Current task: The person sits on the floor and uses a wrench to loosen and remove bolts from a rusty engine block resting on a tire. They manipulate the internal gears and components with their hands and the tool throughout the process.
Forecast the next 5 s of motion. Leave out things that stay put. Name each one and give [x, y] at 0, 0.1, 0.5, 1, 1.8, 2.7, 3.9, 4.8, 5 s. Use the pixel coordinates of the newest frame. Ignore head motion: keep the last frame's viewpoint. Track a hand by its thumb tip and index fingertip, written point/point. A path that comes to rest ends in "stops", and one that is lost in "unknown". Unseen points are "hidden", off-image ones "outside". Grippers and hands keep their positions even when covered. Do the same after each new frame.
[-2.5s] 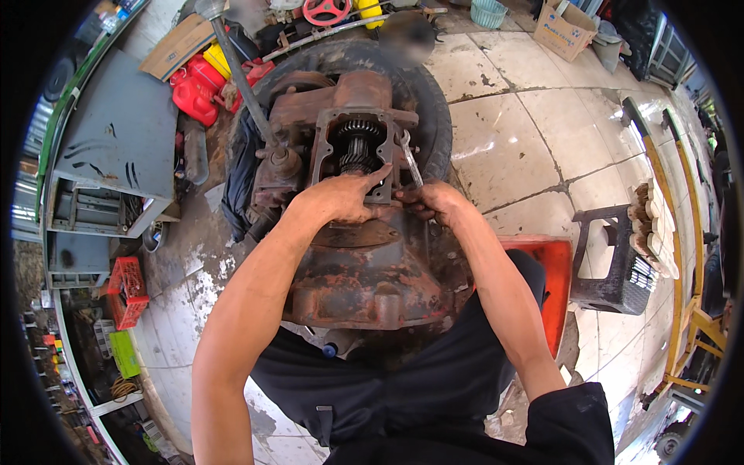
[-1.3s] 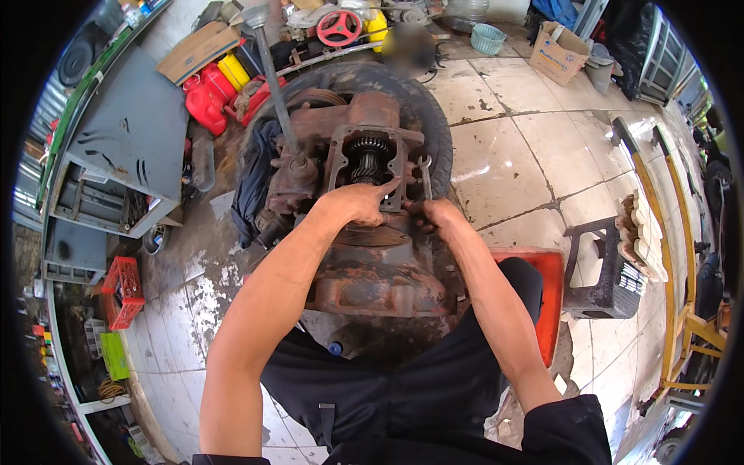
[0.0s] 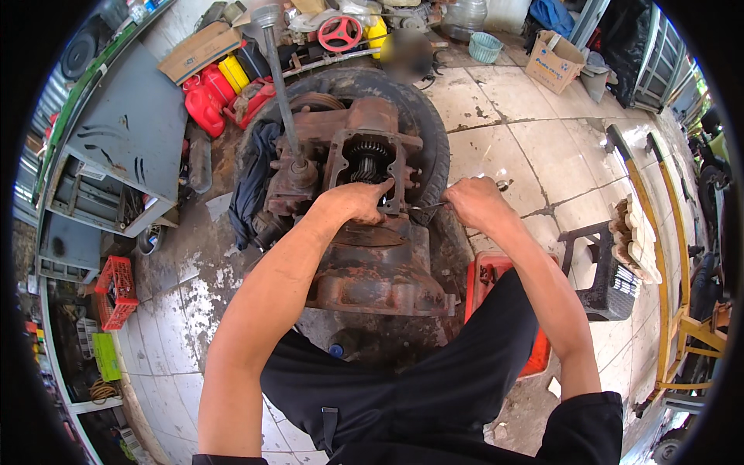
silver combination wrench: [448, 200] [450, 198] [443, 180] [439, 183] [442, 209] [444, 183] [447, 196] [449, 198] [446, 191]
right hand: [453, 204]/[459, 205] [453, 202]/[460, 199] [436, 190]/[441, 193] [431, 197]/[437, 199] [457, 216]/[447, 204] [437, 197]/[443, 200] [450, 201]/[446, 199] [460, 203]/[449, 195] [447, 197]/[448, 197]

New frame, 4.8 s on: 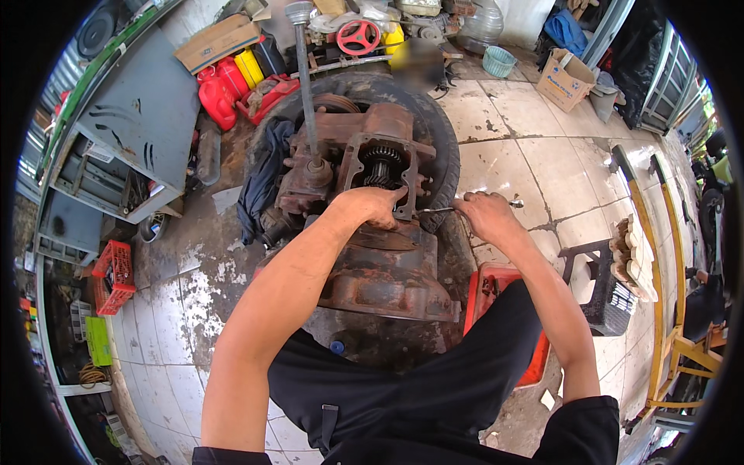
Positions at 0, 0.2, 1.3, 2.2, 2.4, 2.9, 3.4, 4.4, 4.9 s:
silver combination wrench: [458, 208] [456, 201] [451, 220] [461, 202] [459, 198] [447, 222] [449, 222] [440, 226] [465, 213]
right hand: [469, 213]/[459, 205] [457, 206]/[458, 207] [462, 229]/[452, 212] [459, 207]/[458, 207] [448, 207]/[452, 208] [461, 231]/[446, 214] [462, 232]/[449, 217] [448, 237]/[435, 215] [467, 216]/[458, 208]

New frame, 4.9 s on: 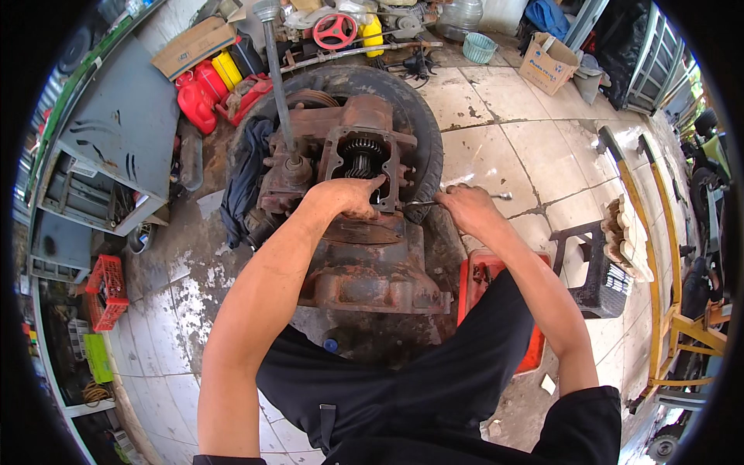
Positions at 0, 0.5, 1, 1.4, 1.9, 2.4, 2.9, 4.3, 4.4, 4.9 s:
silver combination wrench: [449, 201] [444, 199] [430, 220] [444, 199] [426, 212] [439, 214] [446, 196] [417, 214] stops
right hand: [451, 204]/[441, 197] [429, 205]/[428, 203] [445, 231]/[435, 217] [439, 202]/[436, 200] [433, 216]/[424, 206] [452, 221]/[442, 209] [433, 202]/[431, 200] [392, 205]/[397, 208] stops

